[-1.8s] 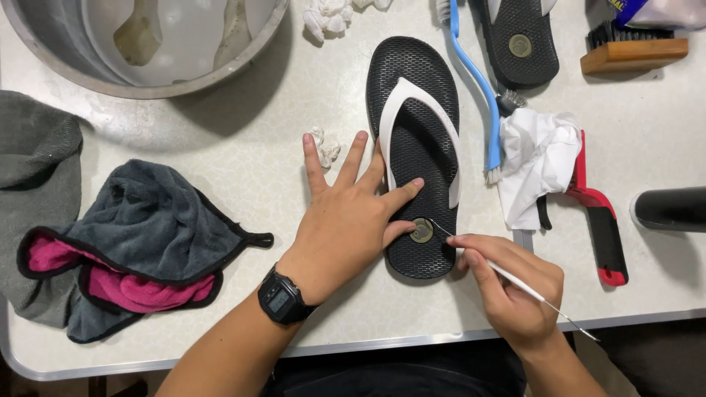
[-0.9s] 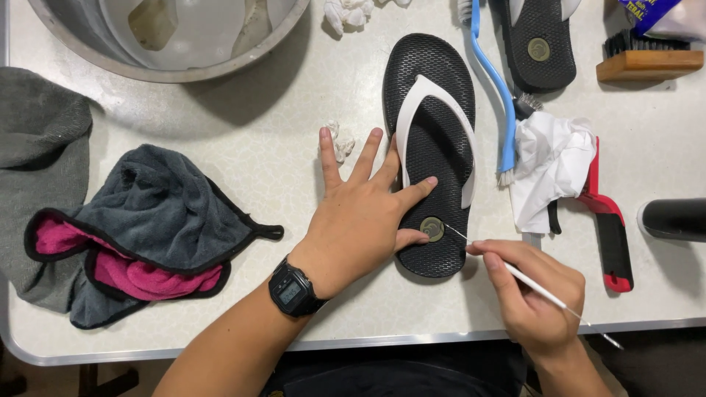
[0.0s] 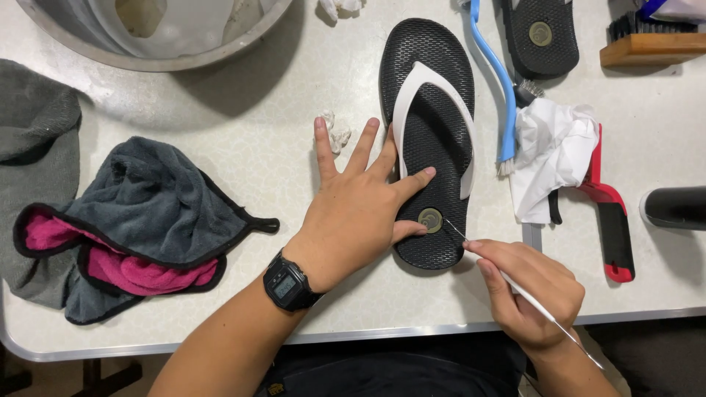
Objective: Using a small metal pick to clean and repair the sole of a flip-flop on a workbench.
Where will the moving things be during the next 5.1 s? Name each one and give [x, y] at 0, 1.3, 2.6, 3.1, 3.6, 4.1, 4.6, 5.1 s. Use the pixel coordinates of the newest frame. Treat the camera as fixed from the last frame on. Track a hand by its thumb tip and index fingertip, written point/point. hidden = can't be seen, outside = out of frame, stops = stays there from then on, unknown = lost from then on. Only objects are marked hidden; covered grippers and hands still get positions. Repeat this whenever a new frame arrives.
black flip-flop with white strap: [428, 143] [420, 156] stops
metal pick with white handle: [521, 291] [514, 312] [406, 191] [495, 276] [480, 299] [496, 282] [501, 273] [515, 277]
left hand: [427, 234]/[433, 171] [352, 123]/[366, 102] [330, 144]/[327, 143] [398, 175]/[416, 134] [414, 196]/[418, 134] stops
right hand: [485, 255]/[473, 249] [467, 271]/[453, 271] [361, 162]/[354, 166] [446, 249]/[437, 248] [438, 269]/[430, 261] [450, 260]/[437, 258] [455, 258]/[445, 258] [469, 260]/[459, 258]

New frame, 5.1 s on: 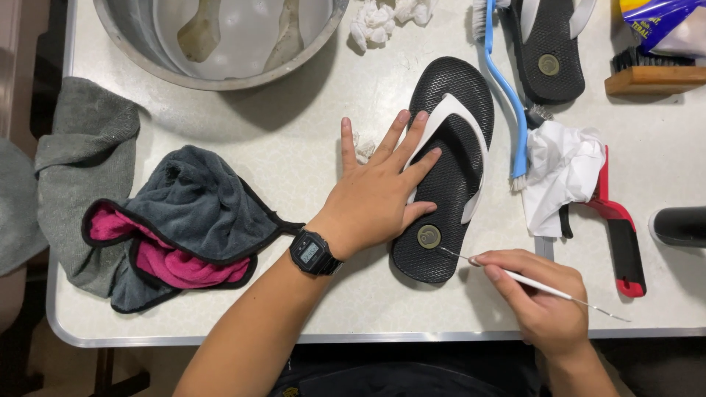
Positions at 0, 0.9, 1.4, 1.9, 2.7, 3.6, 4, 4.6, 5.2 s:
metal pick with white handle: [532, 283] [512, 289] [535, 255] [542, 218] [540, 199] [440, 170] [418, 162] [522, 221] [537, 217]
left hand: [436, 209]/[439, 151] [430, 189]/[440, 151] [422, 183]/[436, 156] [423, 184]/[436, 155] [425, 185]/[436, 155] [333, 154]/[342, 144] [357, 155]/[359, 154] [433, 198]/[444, 176] [426, 195]/[436, 185]
right hand: [487, 267]/[478, 265] [470, 269]/[461, 266] [492, 257]/[481, 254] [501, 232]/[490, 229] [504, 212]/[493, 215] [403, 167]/[397, 158] [388, 158]/[383, 156] [483, 224]/[476, 227] [495, 216]/[489, 218]

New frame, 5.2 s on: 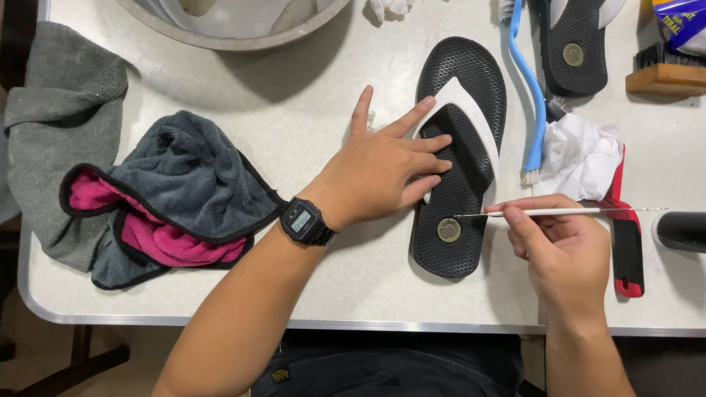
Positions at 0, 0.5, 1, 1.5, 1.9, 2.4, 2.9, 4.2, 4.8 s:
metal pick with white handle: [552, 212] [540, 221] [552, 276] [534, 258] [541, 252] [533, 256] [527, 272] [537, 250] [547, 284]
right hand: [508, 207]/[500, 209] [498, 215]/[494, 217] [508, 251]/[515, 247] [486, 239]/[488, 240] [501, 231]/[499, 231] [490, 238]/[492, 234] [484, 252]/[483, 249] [487, 238]/[484, 237] [505, 257]/[507, 253]

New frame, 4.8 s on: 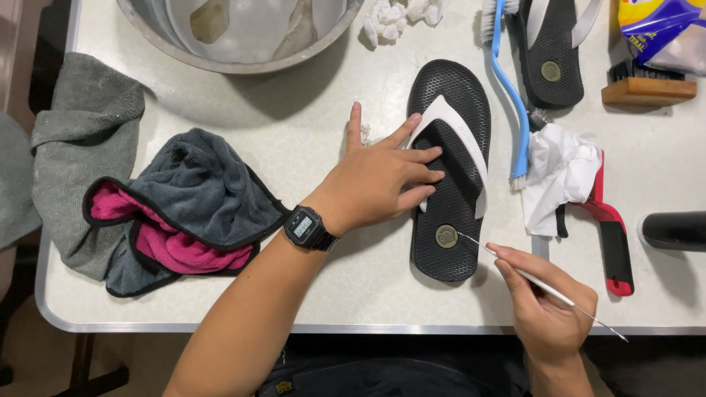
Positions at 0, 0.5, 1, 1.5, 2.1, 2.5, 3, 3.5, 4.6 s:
metal pick with white handle: [537, 282] [535, 291] [530, 237] [524, 279] [567, 261] [557, 266] [516, 275] [536, 246] [695, 336]
left hand: [433, 189]/[441, 181] [432, 189]/[441, 180] [431, 189]/[439, 182] [432, 189]/[440, 181] [443, 235]/[435, 182] [421, 206]/[435, 179] [423, 209]/[435, 178] [427, 212]/[437, 179] [357, 118]/[367, 104]
right hand: [497, 258]/[499, 254] [490, 269]/[490, 264] [485, 231]/[485, 228] [477, 262]/[476, 259] [529, 243]/[528, 237] [519, 244]/[516, 240] [474, 253]/[471, 250] [501, 241]/[490, 251] [623, 302]/[622, 311]

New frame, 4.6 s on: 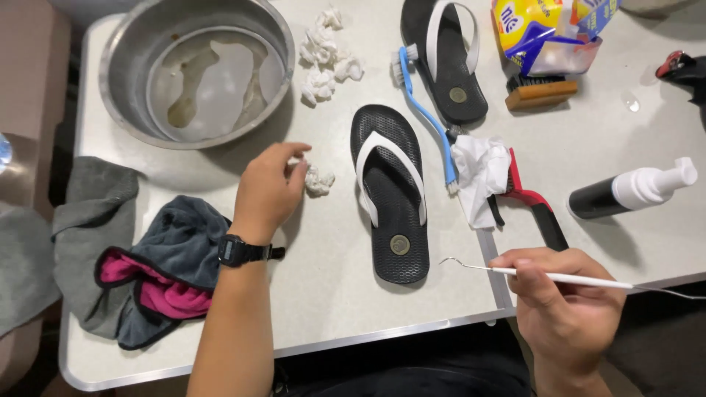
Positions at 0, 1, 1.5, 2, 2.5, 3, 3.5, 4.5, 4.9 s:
black flip-flop with white strap: [392, 194] [392, 194] [392, 194] [392, 194] [392, 194] [383, 204] [379, 206] stops
metal pick with white handle: [569, 279] [436, 199] [464, 222] [464, 224] [484, 230] [502, 222] [498, 209] [486, 209] [466, 211]
small crumpled white tissue wad: [319, 181] [323, 186] [316, 40] hidden hidden hidden hidden hidden hidden
left hand: [303, 167]/[310, 154] [322, 191]/[321, 185] [323, 80]/[328, 74] [325, 104]/[326, 104] [337, 124]/[350, 103] [342, 190]/[372, 156] [347, 190]/[361, 156] [396, 214]/[372, 215] [390, 224]/[369, 216]
right hand: [517, 265]/[519, 274] [395, 189]/[393, 193] [433, 214]/[430, 215] [434, 216]/[431, 216] [455, 220]/[447, 220] [479, 208]/[458, 206] [478, 199]/[462, 200] [459, 196]/[452, 202] [441, 205]/[430, 218]

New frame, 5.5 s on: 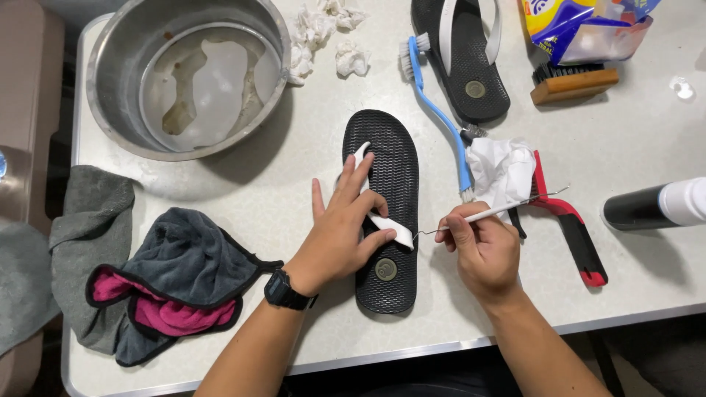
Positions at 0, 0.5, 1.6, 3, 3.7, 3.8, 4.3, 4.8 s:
black flip-flop with white strap: [384, 211] [389, 203] [381, 199] [380, 199] [381, 200] [382, 199] [386, 202] [360, 237]
metal pick with white handle: [490, 213] [519, 212] [501, 244] [491, 257] [492, 251] [493, 252] [502, 244] [495, 206]
left hand: [398, 231]/[381, 218] [422, 228]/[399, 221] [390, 221]/[385, 214] [390, 223]/[384, 216] [391, 224]/[385, 217] [391, 224]/[386, 216] [392, 227]/[389, 220] [356, 279]/[345, 270]
right hand: [456, 211]/[447, 227] [484, 208]/[469, 219] [445, 227]/[433, 236] [435, 234]/[426, 246] [435, 231]/[427, 243] [434, 230]/[426, 239] [444, 227]/[430, 233] [447, 209]/[442, 205]

